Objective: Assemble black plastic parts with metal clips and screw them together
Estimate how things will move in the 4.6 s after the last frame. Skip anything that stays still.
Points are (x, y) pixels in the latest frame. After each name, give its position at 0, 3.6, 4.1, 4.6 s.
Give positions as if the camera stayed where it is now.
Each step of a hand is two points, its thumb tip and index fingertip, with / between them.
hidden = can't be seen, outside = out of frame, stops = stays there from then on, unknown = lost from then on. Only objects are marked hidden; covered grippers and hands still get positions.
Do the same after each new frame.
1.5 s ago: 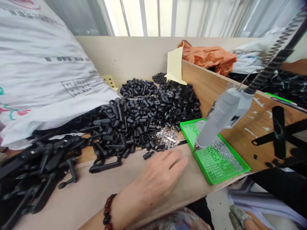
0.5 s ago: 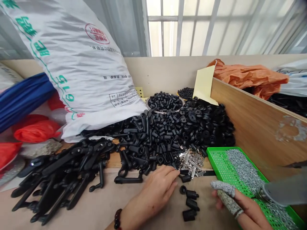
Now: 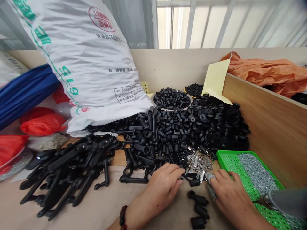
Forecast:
round black plastic base: hidden (200, 170) (205, 176) (202, 194)
small silver metal clip: hidden (207, 176) (201, 183) (195, 192)
left hand: (179, 181)/(186, 175) (208, 179)/(202, 167) (199, 182)/(211, 172) (199, 191)/(200, 182)

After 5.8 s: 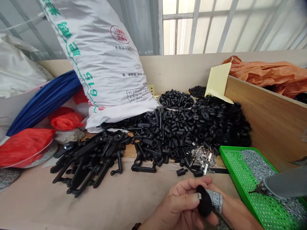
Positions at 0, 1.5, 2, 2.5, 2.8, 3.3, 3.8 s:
round black plastic base: (204, 201) (193, 211) (203, 225) outside outside outside outside
small silver metal clip: (199, 196) (186, 206) (193, 224) (198, 227) outside outside outside
left hand: (200, 198)/(207, 186) (188, 207)/(190, 203) outside/(200, 210) outside/(203, 216) outside/(203, 220) outside/(213, 225) outside
right hand: (215, 227)/(198, 191) outside/(200, 216) outside/(207, 224) unknown

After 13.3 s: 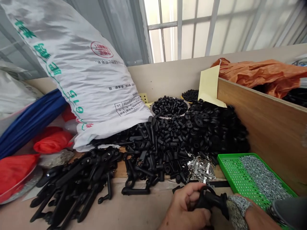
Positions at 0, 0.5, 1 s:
round black plastic base: (224, 206) (225, 200) (228, 200)
black plastic crank handle: (205, 200) (214, 205) (215, 208)
left hand: (214, 218)/(209, 190) (223, 229)/(216, 189) (222, 225)/(220, 193)

